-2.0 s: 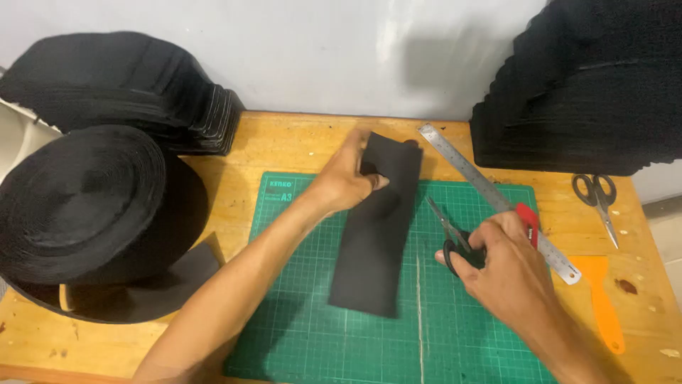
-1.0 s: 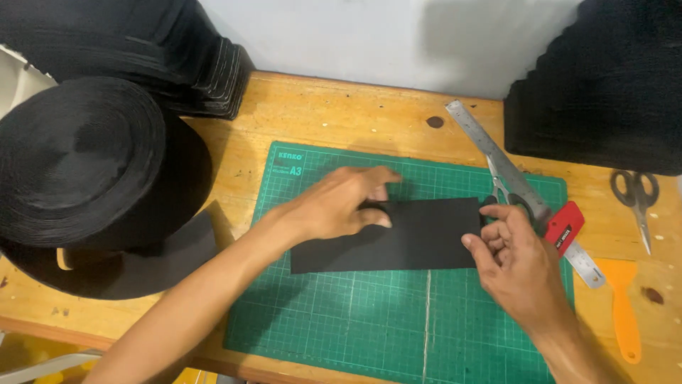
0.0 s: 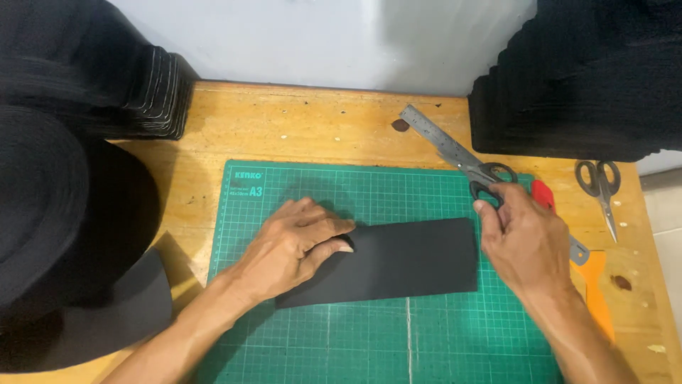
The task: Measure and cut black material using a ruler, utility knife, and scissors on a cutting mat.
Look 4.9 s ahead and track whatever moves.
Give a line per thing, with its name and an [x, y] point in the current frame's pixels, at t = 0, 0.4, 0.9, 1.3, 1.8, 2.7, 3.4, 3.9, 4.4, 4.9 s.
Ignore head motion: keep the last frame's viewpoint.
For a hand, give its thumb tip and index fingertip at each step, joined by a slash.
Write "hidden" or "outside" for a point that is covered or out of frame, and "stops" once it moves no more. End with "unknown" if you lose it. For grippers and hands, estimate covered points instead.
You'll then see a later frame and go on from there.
black rectangular fabric strip: [376, 262] [380, 262] [398, 261] [406, 266] [409, 266] [389, 264] [395, 268] [406, 271] [434, 270] [398, 270]
steel ruler: [494, 183] [478, 168] stops
red utility knife: [543, 198] [547, 227] stops
left hand: [347, 249]/[354, 228] [343, 250]/[348, 220] [300, 292]/[316, 248] [292, 307]/[313, 252] [291, 306]/[308, 254] [293, 300]/[303, 256] [288, 298]/[296, 260] [280, 298]/[293, 258] [283, 288]/[296, 261] [287, 294]/[292, 260]
right hand: [480, 205]/[491, 194] [457, 249]/[475, 218] [482, 258]/[501, 255] [490, 262]/[492, 257] [494, 267]/[498, 255] [475, 274]/[474, 256] [486, 269]/[485, 257] [507, 278]/[501, 265] [544, 282]/[539, 267] [499, 270]/[499, 257]

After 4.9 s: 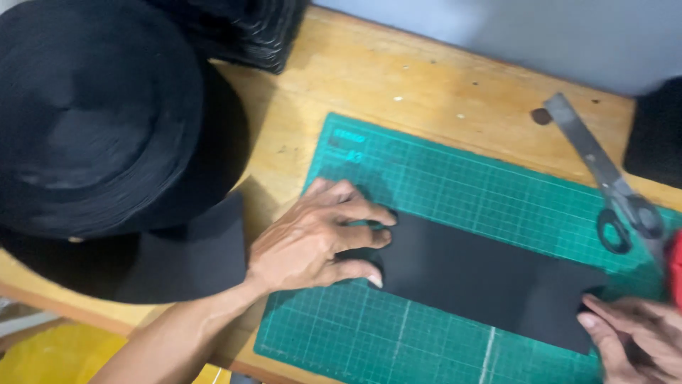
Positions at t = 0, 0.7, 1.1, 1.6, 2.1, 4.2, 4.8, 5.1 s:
black rectangular fabric strip: [488, 281] [490, 278] [492, 278] [532, 295] [521, 302] [506, 278] stops
left hand: [380, 284]/[384, 245] [381, 280]/[395, 242] [385, 281]/[399, 241] [379, 239]/[387, 217] [371, 228]/[386, 212] [381, 278]/[386, 249] [378, 284]/[387, 249] [379, 284]/[388, 244]
right hand: [590, 304]/[598, 292] [590, 314]/[610, 297] [573, 313]/[605, 295] outside/[635, 264] [472, 252]/[467, 222] [615, 332]/[602, 299] [612, 336]/[590, 309] [591, 296]/[607, 319]

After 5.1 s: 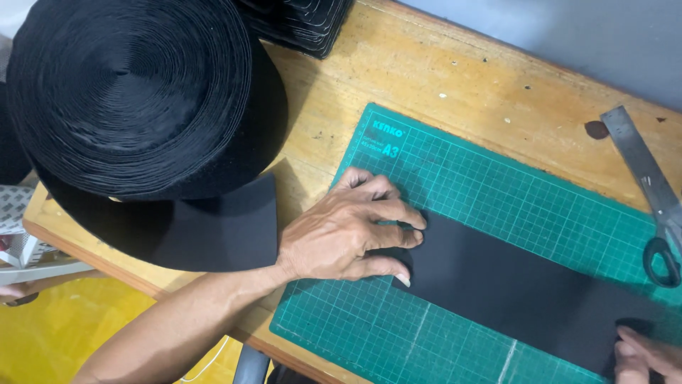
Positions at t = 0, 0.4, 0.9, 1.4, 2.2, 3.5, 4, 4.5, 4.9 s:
left hand: [407, 281]/[419, 242] [406, 277]/[418, 239] [413, 277]/[423, 238] [415, 280]/[429, 238] [408, 276]/[432, 233] [404, 276]/[417, 244] stops
right hand: [614, 323]/[629, 350] [622, 325]/[617, 338] [627, 353]/[618, 328] [630, 342]/[632, 333] [636, 345]/[633, 334] [622, 346]/[623, 329] [622, 344]/[626, 328] [620, 340]/[618, 327] [620, 340]/[619, 327]

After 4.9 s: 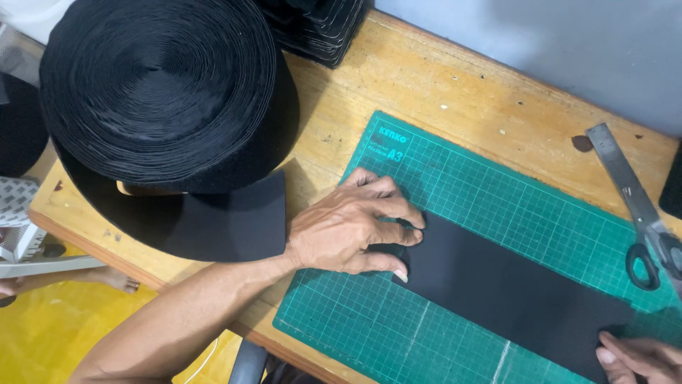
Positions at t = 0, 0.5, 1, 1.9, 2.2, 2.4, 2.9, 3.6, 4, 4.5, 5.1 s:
black rectangular fabric strip: [513, 298] [517, 299] [519, 299] [513, 296] [518, 292] [519, 291] [541, 296] [535, 297] [521, 291] [523, 294] [531, 294]
left hand: [404, 277]/[417, 241] [406, 267]/[413, 246] [402, 281]/[414, 243] [412, 270]/[417, 235] [419, 272]/[425, 235] [419, 269]/[430, 237] [418, 272]/[434, 239] [419, 273]/[429, 240] [424, 274]/[429, 239] stops
right hand: [607, 347]/[606, 334] [612, 357]/[614, 342] [624, 375]/[615, 348] [605, 348]/[602, 334] [613, 340]/[614, 332] [616, 349]/[613, 333] [650, 360]/[653, 343] [509, 321]/[498, 298] [621, 357]/[637, 345] [600, 354]/[630, 353] [543, 334]/[551, 308]

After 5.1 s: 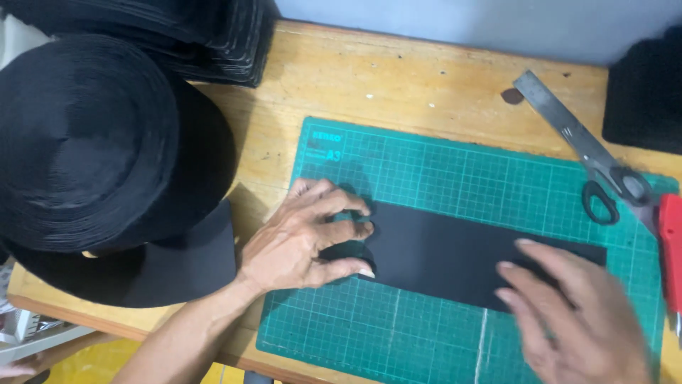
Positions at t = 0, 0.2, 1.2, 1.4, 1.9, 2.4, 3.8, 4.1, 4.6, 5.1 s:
black rectangular fabric strip: [481, 263] [474, 270] [461, 265] stops
left hand: [372, 273]/[368, 234] [362, 275]/[365, 236] [352, 272]/[359, 235] [352, 273]/[360, 234] [352, 273]/[360, 235] [351, 275]/[361, 235] [356, 273]/[361, 236] [355, 279]/[360, 237] [352, 276]/[363, 235] [354, 273]/[362, 236]
right hand: [507, 298]/[509, 271] [433, 287]/[423, 254] [406, 287]/[384, 246] [405, 286]/[383, 245] [402, 284]/[383, 246] [402, 283]/[381, 244] [405, 286]/[381, 245] [406, 287]/[382, 245] [402, 284]/[382, 245] [401, 285]/[378, 244]

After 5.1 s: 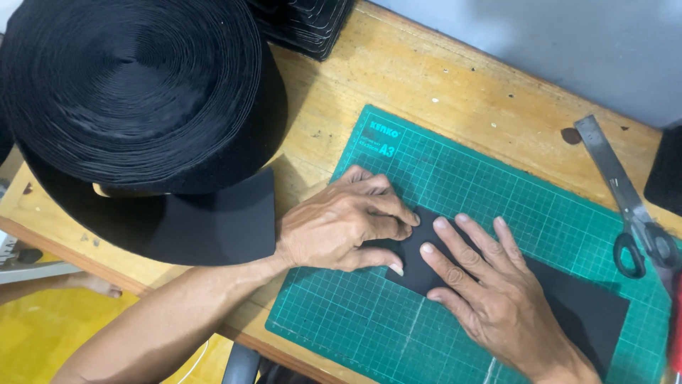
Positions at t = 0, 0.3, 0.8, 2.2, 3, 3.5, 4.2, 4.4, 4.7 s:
black rectangular fabric strip: [508, 291] [508, 291] [510, 292] [508, 287] [522, 286] [515, 286] [513, 285] [516, 285] [519, 283]
left hand: [400, 273]/[405, 237] [395, 272]/[406, 233] [402, 271]/[416, 237] [407, 273]/[428, 236] [411, 271]/[432, 235] [406, 270]/[425, 235] [407, 271]/[423, 235] stops
right hand: [430, 294]/[422, 249] [431, 294]/[422, 249] [433, 296]/[425, 249] [599, 342]/[623, 340] [581, 377]/[582, 352] [523, 336]/[518, 314] [514, 332]/[515, 314] [515, 329]/[515, 316] [592, 341]/[613, 331]

